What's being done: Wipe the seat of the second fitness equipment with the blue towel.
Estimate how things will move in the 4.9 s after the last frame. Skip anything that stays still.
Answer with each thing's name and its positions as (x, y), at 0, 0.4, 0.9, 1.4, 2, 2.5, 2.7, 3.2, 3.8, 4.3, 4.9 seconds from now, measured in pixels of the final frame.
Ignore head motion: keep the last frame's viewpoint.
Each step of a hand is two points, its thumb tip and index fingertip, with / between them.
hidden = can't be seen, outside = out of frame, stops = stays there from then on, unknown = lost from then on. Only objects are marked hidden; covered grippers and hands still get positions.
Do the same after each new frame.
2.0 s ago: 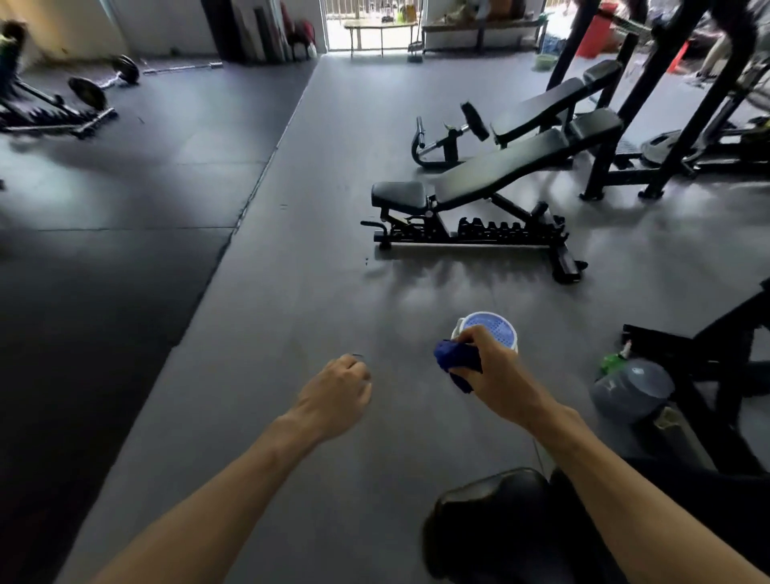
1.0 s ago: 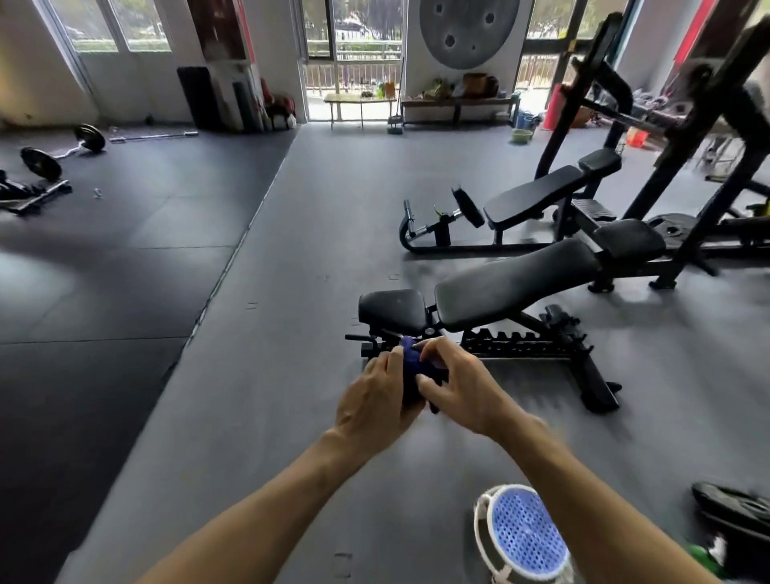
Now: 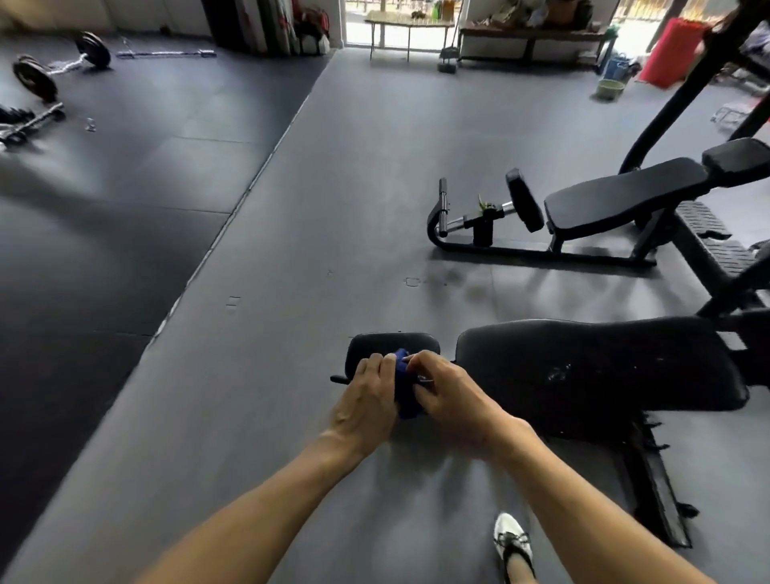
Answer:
blue towel: (407, 380) (429, 360) (394, 375) (375, 372) (410, 386) (423, 394) (419, 397) (412, 394) (385, 378) (412, 392) (398, 385)
left hand: (386, 394)/(392, 367) (422, 381)/(424, 362) (382, 386)/(390, 375) (365, 377)/(367, 363) (407, 395)/(405, 380) (417, 403)/(423, 381) (411, 401)/(419, 385) (410, 400)/(410, 392) (385, 384)/(384, 370) (411, 399)/(412, 382) (408, 394)/(406, 384)
right hand: (415, 388)/(406, 375) (441, 365)/(434, 361) (426, 401)/(424, 381) (414, 415)/(428, 371) (418, 418)/(429, 369) (424, 419)/(432, 378) (425, 420)/(431, 376) (422, 416)/(429, 369) (412, 409)/(428, 374) (410, 408)/(427, 383) (410, 410)/(424, 381)

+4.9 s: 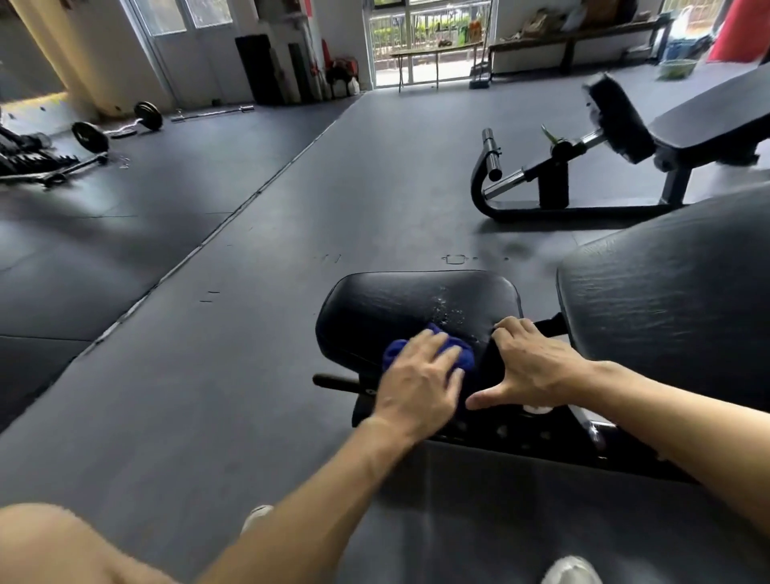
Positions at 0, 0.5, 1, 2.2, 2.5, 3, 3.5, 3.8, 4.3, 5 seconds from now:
blue towel: (432, 353) (397, 331) (399, 314) (454, 314) (436, 322) (442, 306) (445, 293) (492, 306) (494, 297) (399, 276)
left hand: (457, 370)/(450, 353) (420, 339)/(418, 323) (415, 321)/(414, 312) (466, 329)/(464, 331) (435, 344)/(435, 336) (440, 321)/(441, 314) (441, 308)/(446, 299) (497, 329)/(501, 318) (494, 317)/(499, 305) (400, 279)/(401, 272)
right hand: (464, 406)/(492, 347) (497, 413)/(502, 333) (512, 400)/(511, 333) (507, 396)/(511, 323) (508, 394)/(509, 323) (508, 390)/(503, 316) (508, 379)/(509, 313) (504, 371)/(517, 318) (507, 369)/(524, 318) (476, 361)/(473, 292)

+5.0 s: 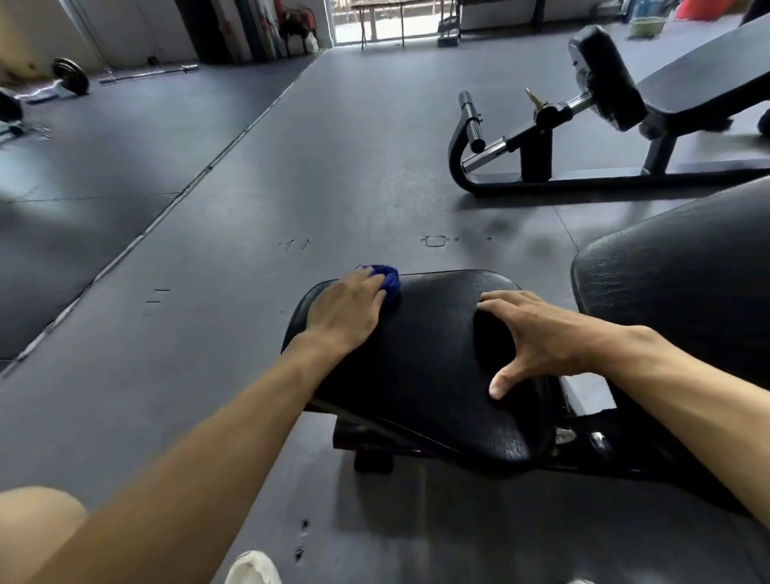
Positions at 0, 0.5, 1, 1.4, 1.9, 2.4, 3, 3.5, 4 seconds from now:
blue towel: (381, 282) (345, 285) (324, 295) (355, 338) (314, 329) (303, 320) (300, 299) (335, 309) (360, 290)
left hand: (383, 287)/(383, 276) (342, 288)/(344, 276) (321, 303)/(326, 285) (346, 363)/(360, 340) (287, 386)/(293, 331) (273, 349)/(295, 295) (303, 395)/(310, 301) (315, 422)/(312, 301) (337, 415)/(316, 303)
right hand: (488, 399)/(475, 302) (464, 399)/(459, 300) (452, 401)/(440, 302) (445, 399)/(432, 311) (271, 349)/(298, 332) (311, 329)/(312, 315) (290, 323)/(282, 302) (323, 341)/(326, 306) (351, 314)/(348, 288)

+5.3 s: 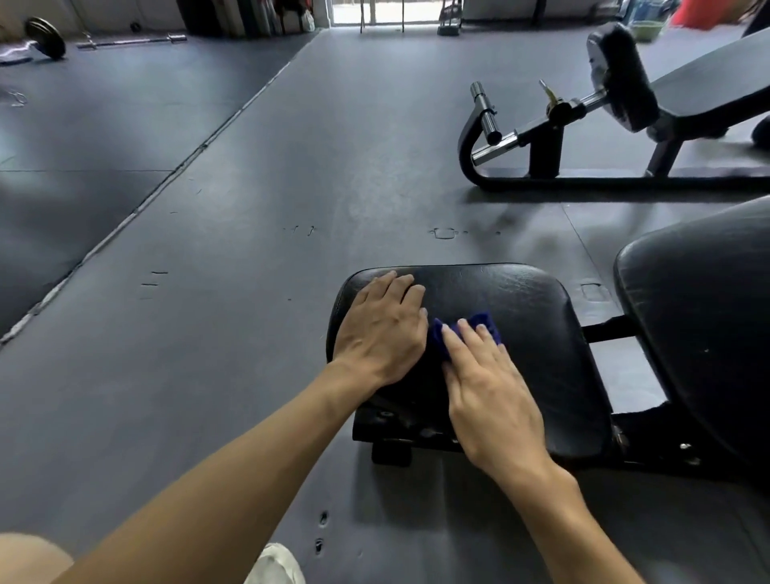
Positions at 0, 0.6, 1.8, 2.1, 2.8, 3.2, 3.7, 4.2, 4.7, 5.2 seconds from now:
blue towel: (464, 331) (469, 313) (557, 358) (570, 393) (533, 290) (523, 298) (500, 285) (568, 423) outside outside
left hand: (422, 309)/(416, 292) (432, 317)/(433, 292) (480, 343)/(466, 318) (480, 344)/(467, 316) (482, 308)/(466, 290) (480, 311)/(468, 282) (463, 317)/(456, 293) (514, 381)/(500, 354) (673, 388)/(664, 354) (718, 353)/(706, 320)
right hand: (450, 361)/(450, 321) (460, 331)/(461, 298) (543, 376)/(556, 350) (552, 418)/(568, 386) (524, 298)/(530, 272) (516, 312)/(520, 281) (488, 302)/(481, 274) (578, 468)/(545, 420) outside (746, 437)/(717, 397)

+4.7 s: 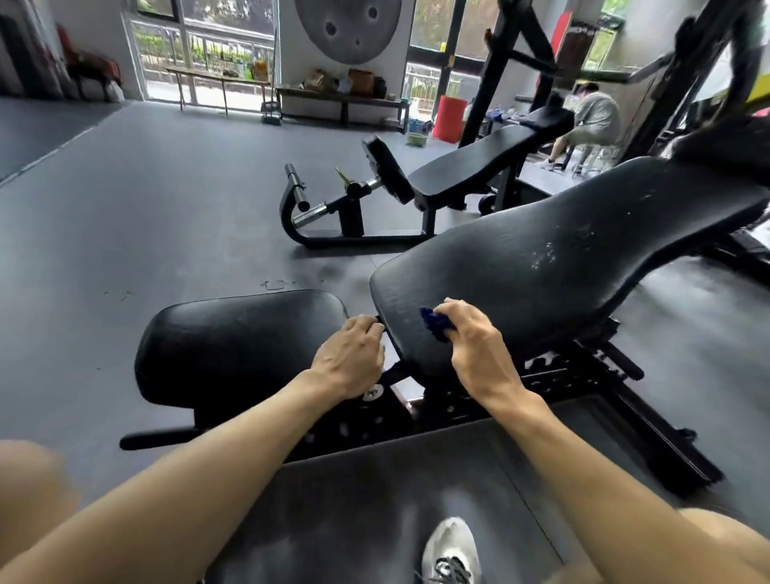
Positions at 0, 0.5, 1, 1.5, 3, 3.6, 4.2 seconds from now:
blue towel: (437, 321) (432, 333) (437, 320) (434, 315) (423, 347) (437, 346) (441, 288)
left hand: (381, 339)/(381, 323) (408, 318)/(409, 304) (416, 329)/(427, 306) (411, 329)/(424, 306) (382, 314)/(396, 293) (392, 319)/(395, 297) (409, 321)/(413, 293)
right hand: (457, 336)/(442, 315) (421, 359)/(410, 342) (434, 342)/(433, 325) (428, 339)/(429, 320) (434, 376)/(419, 349) (448, 375)/(433, 345) (442, 307)/(436, 286)

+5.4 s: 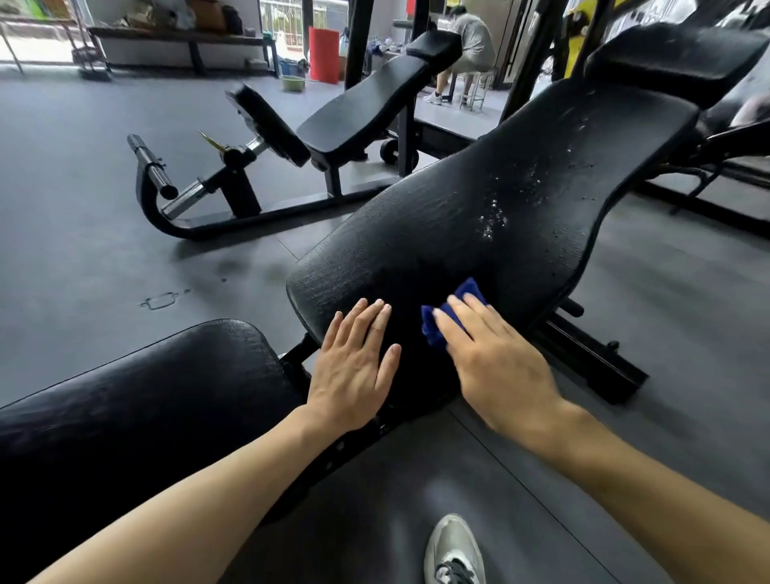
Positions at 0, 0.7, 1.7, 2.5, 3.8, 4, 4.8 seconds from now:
blue towel: (451, 312) (442, 305) (309, 301) (317, 239) (377, 259) (359, 213) (367, 254)
left hand: (394, 344)/(382, 306) (395, 349)/(384, 304) (314, 339)/(286, 294) (315, 301)/(303, 267) (319, 310)/(325, 285) (317, 309)/(325, 285) (294, 309)/(301, 276)
right hand: (462, 353)/(448, 311) (451, 337)/(436, 303) (322, 328)/(305, 306) (319, 254)/(312, 234) (387, 288)/(376, 262) (362, 229)/(351, 212) (375, 279)/(364, 258)

